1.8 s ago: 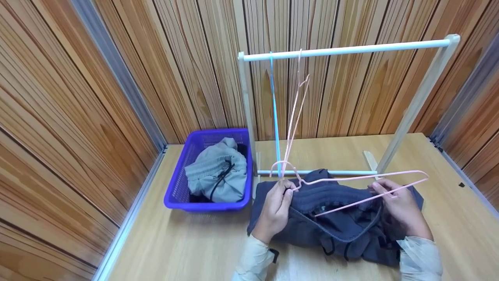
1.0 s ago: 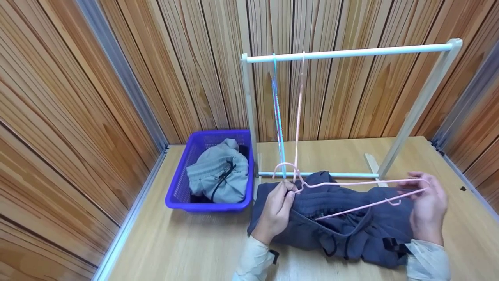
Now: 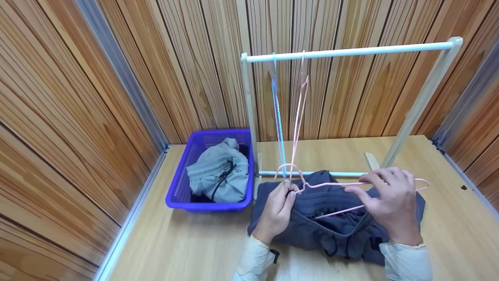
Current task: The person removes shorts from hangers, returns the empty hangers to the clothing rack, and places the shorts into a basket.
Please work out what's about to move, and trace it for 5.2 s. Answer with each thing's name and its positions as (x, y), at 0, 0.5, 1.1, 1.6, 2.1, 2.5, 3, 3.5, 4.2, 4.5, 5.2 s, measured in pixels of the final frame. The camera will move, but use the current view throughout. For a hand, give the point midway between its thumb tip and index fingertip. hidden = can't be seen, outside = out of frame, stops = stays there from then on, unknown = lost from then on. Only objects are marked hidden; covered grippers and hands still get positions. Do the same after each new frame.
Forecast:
pink wire hanger: (323, 198) (323, 199) (327, 198) (336, 194) (346, 193) (350, 192) (354, 192) (362, 192) (385, 187) (383, 175) (381, 136)
left hand: (300, 193) (303, 193) (301, 192) (295, 191) (291, 191) (288, 189) (284, 188) (280, 185) (269, 181) stops
right hand: (358, 186) (362, 187) (368, 186) (382, 184) (394, 181) (398, 180) (404, 181) (415, 181) (445, 184) (442, 178) (439, 145)

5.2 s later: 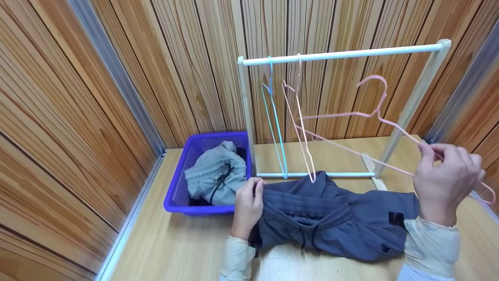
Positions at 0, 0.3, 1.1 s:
pink wire hanger: (376, 137) (367, 117) (344, 99)
right hand: (431, 144) (426, 125) (393, 99)

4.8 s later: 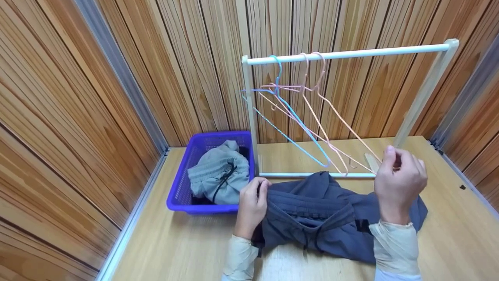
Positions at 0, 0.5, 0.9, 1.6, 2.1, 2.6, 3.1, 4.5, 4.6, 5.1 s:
dark gray shorts: (337, 219) (336, 218) (336, 217) (335, 219) (334, 221) (331, 220) (325, 222) (314, 229) (312, 229) (306, 227)
left hand: (272, 184) (271, 184) (270, 184) (253, 187) (183, 188) (168, 195) (172, 195) stops
right hand: (393, 149) (397, 168) (386, 172) (331, 192) (306, 211) (300, 215) (294, 221) (301, 226) (302, 226) (299, 217)

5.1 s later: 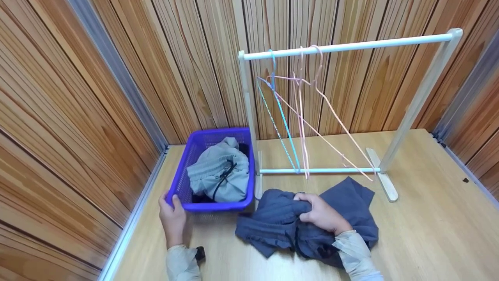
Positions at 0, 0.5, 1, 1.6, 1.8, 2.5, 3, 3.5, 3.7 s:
dark gray shorts: (307, 223) (302, 222) (290, 221) (278, 223) (275, 222) (249, 197) (234, 167) (224, 158) (223, 155)
right hand: (300, 213) (301, 212) (298, 213) (295, 217) (292, 214) (273, 185) (251, 146) (236, 132) (231, 125)

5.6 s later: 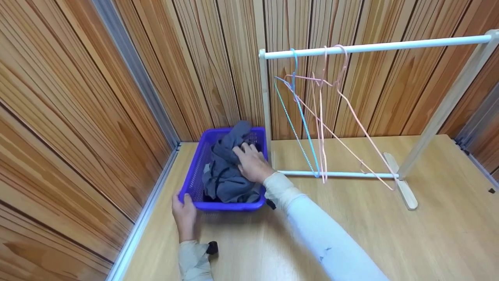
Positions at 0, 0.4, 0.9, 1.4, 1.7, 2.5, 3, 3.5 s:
right hand: (239, 158) (239, 175) (240, 178) (239, 172) (241, 166) (260, 168) (281, 181) (301, 184)

